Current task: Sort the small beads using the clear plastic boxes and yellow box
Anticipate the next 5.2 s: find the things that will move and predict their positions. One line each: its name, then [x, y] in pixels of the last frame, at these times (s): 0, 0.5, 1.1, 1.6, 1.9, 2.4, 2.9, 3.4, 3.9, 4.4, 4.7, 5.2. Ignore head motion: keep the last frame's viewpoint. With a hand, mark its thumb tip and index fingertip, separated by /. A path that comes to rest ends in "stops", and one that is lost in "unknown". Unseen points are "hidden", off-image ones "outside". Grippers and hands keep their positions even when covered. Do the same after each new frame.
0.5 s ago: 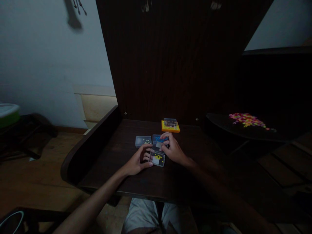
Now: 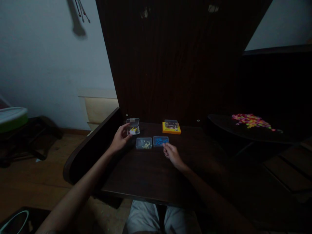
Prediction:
small clear plastic box with white label: [133, 129] [137, 126] [136, 126] [124, 126] [124, 123] stops
left hand: [132, 134]/[130, 125] [131, 131]/[137, 123] [129, 132]/[135, 126] [127, 128]/[123, 127] [129, 125]/[125, 126] [128, 126]/[123, 124] [141, 134]/[139, 126] [138, 131]/[139, 128] [142, 148]/[141, 135] [143, 151]/[141, 137] [141, 151]/[139, 134] [140, 150]/[138, 133]
right hand: [163, 143]/[166, 150] [163, 144]/[165, 154] [161, 145]/[164, 155] [161, 146]/[164, 155] [160, 145]/[164, 155] [161, 147]/[161, 151] [163, 147]/[164, 153] [161, 147]/[160, 153] [162, 149]/[163, 155] [151, 151]/[143, 147] [144, 151]/[139, 137] [142, 153]/[133, 144]

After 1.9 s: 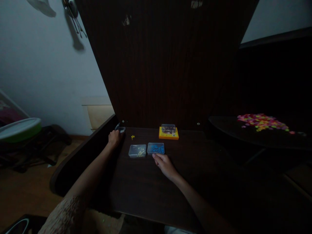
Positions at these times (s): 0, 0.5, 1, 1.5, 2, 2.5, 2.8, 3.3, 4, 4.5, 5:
clear plastic box for pale yellow beads: [137, 151] [137, 151] [137, 151] [137, 151] [138, 151] [136, 152] [133, 153] [134, 153] [131, 153] [134, 147] [127, 135]
bunch of pale yellow beads: [140, 152] [140, 152] [140, 152] [140, 152] [141, 152] [139, 155] [138, 156] hidden hidden [134, 151] [127, 139]
left hand: [125, 131]/[122, 133] [125, 132]/[120, 131] [137, 140]/[135, 132] [134, 137]/[136, 133] [136, 156]/[135, 142] [137, 159]/[136, 143] [136, 159]/[133, 140] [135, 158]/[133, 140] [136, 159]/[132, 139] [130, 148]/[127, 135] [125, 137]/[121, 127]
right hand: [153, 154]/[157, 164] [154, 156]/[155, 160] [157, 155]/[157, 162] [153, 156]/[154, 162] [155, 158]/[156, 164] [143, 160]/[136, 155] [139, 159]/[134, 144] [137, 161]/[128, 152] [134, 154]/[126, 147] [141, 134]/[137, 126] [133, 125]/[128, 118]

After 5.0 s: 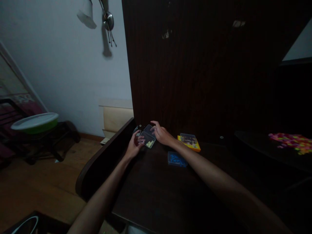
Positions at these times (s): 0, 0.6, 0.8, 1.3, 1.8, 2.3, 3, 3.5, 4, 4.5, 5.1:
clear plastic box for pale yellow beads: [148, 140] [143, 134] [144, 134] [146, 136] [146, 136] [146, 137] [145, 136] [144, 136] [141, 133] [139, 133] [133, 141]
bunch of pale yellow beads: [149, 144] [143, 137] [144, 138] [149, 144] stops
left hand: [145, 142]/[140, 131] [141, 140]/[142, 129] [142, 141]/[144, 130] [144, 143]/[148, 133] [145, 144]/[149, 135] [145, 144]/[149, 135] [145, 144]/[149, 134] [143, 142]/[144, 131] [141, 137]/[136, 130] [141, 139]/[136, 140] [137, 144]/[132, 148]
right hand: [155, 131]/[150, 122] [154, 129]/[154, 124] [155, 133]/[155, 137] [151, 147]/[150, 138] [149, 148]/[147, 140] [149, 148]/[148, 142] [150, 149]/[148, 143] [152, 149]/[148, 140] [148, 148]/[144, 145] [149, 153]/[144, 147] [171, 163]/[167, 151]

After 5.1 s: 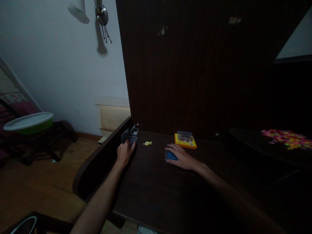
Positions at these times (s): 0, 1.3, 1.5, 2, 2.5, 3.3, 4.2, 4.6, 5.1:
clear plastic box of blue beads: [172, 155] [170, 160] [169, 160] [170, 160] [169, 160] [169, 159] [145, 138] [136, 136] [141, 140]
left hand: [134, 143]/[129, 146] [172, 170]/[173, 153] [171, 169]/[172, 152] [169, 168]/[170, 153] [168, 167]/[170, 152] [171, 170]/[170, 150] [147, 143]/[137, 130] [138, 140]/[126, 128] [140, 145]/[136, 129]
right hand: [168, 161]/[164, 149] [172, 171]/[165, 160] [172, 169]/[163, 160] [172, 167]/[162, 162] [171, 166]/[162, 161] [172, 165]/[162, 158] [158, 129]/[155, 132] [142, 145]/[140, 142] [148, 148]/[145, 145]

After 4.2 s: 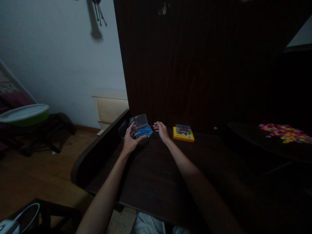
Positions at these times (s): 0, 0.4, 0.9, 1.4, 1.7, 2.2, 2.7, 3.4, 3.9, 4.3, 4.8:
clear plastic box of blue beads: [142, 131] [133, 129] [138, 133] [143, 133] [144, 133] [145, 133] [144, 133] [148, 132] stops
left hand: [145, 136]/[134, 123] [136, 133]/[124, 121] [138, 138]/[133, 122] [140, 140]/[142, 125] [141, 140]/[145, 126] [142, 137]/[145, 124] [143, 138]/[144, 124] [145, 139]/[150, 127] [146, 138]/[148, 126] [145, 139]/[149, 127] [146, 140]/[151, 128]
right hand: [157, 122]/[153, 125] [140, 138]/[138, 135] [146, 141]/[142, 138] [147, 140]/[145, 132] [146, 140]/[144, 131] [147, 139]/[146, 130] [147, 139]/[145, 133] [145, 137]/[147, 132] [148, 135]/[148, 133] [146, 137]/[147, 133] [150, 136]/[147, 133]

